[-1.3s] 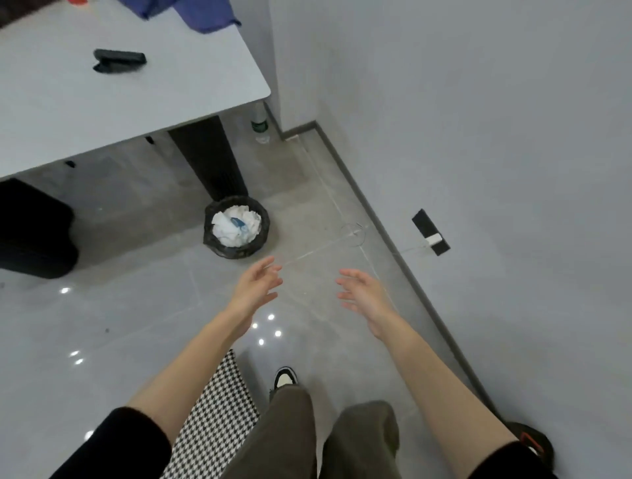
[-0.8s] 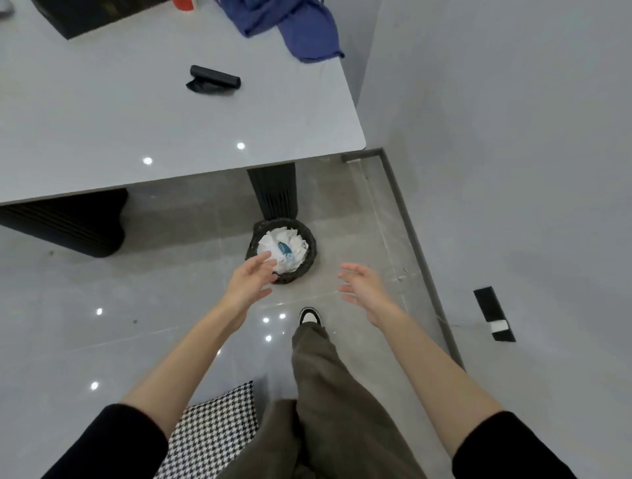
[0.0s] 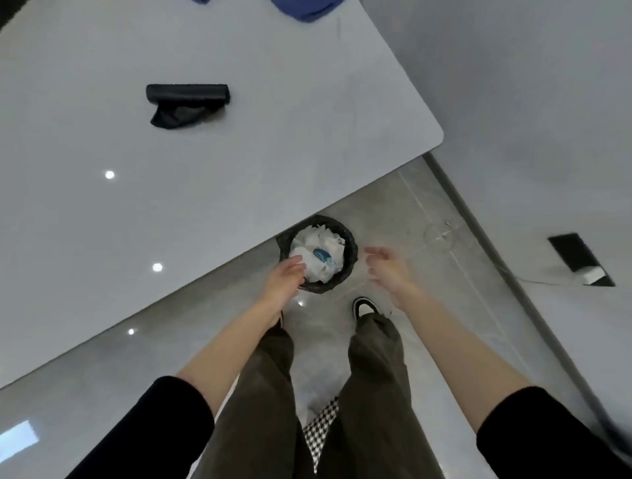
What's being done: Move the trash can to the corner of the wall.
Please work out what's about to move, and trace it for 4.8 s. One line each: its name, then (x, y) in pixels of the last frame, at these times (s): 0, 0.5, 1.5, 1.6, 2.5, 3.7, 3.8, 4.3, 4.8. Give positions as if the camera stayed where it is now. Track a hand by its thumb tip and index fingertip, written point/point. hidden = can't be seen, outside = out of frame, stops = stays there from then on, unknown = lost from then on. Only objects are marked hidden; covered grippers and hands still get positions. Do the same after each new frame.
black-lined trash can with white tissues: (319, 254) (319, 254) (335, 261) (345, 269) (551, 416) outside outside outside (602, 427)
left hand: (301, 268)/(304, 257) (282, 271)/(281, 259) (300, 250)/(301, 238) (309, 256)/(312, 243) (519, 357)/(533, 340) outside outside outside (582, 402)/(582, 387)
right hand: (369, 262)/(363, 251) (343, 280)/(350, 273) (355, 291)/(361, 286) (366, 302)/(373, 297) outside outside outside outside (611, 475)/(612, 461)

